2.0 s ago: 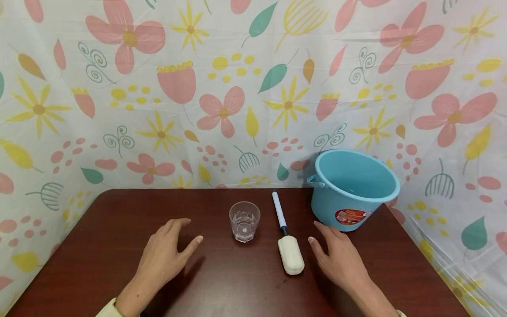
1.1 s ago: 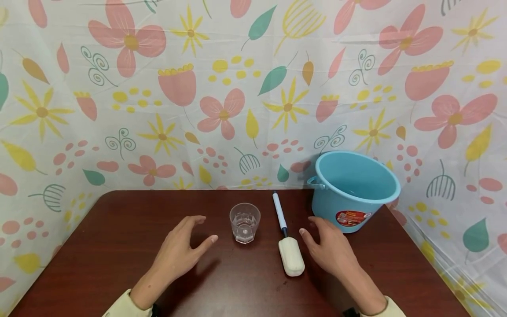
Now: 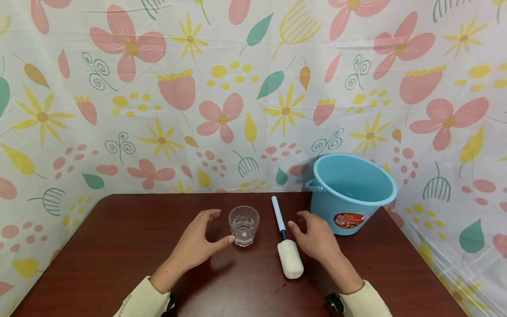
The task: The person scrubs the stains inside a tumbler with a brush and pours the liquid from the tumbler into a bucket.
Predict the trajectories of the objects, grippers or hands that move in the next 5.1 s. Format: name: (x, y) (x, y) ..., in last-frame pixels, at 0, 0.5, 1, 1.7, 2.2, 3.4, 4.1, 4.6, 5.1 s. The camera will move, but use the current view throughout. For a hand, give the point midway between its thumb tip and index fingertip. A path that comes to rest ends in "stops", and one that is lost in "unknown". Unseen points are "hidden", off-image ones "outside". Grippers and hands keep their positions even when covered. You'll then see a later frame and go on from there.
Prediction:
white sponge brush with pale blue handle: (283, 232) (283, 232) (283, 232) (282, 231) (283, 230) (282, 225) (281, 221) (281, 216) (280, 212)
left hand: (235, 223) (240, 222) (248, 221) (252, 220) stops
right hand: (302, 218) (298, 215) (292, 213) (288, 214) (289, 219) (289, 216) (289, 211) (288, 207) (288, 203)

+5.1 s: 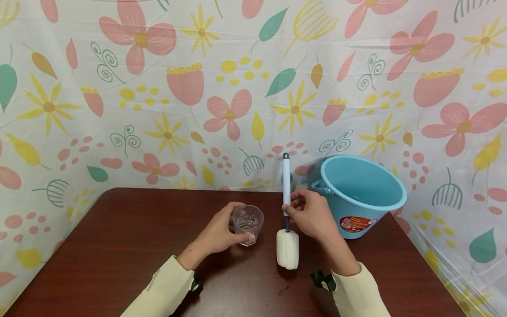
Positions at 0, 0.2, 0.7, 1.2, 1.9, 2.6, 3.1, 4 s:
white sponge brush with pale blue handle: (287, 213) (286, 210) (285, 205) (280, 194) (266, 184) (259, 190) (255, 193) (251, 198)
right hand: (294, 204) (294, 201) (294, 190) (292, 176) (277, 169) (267, 178) (265, 178) (260, 185)

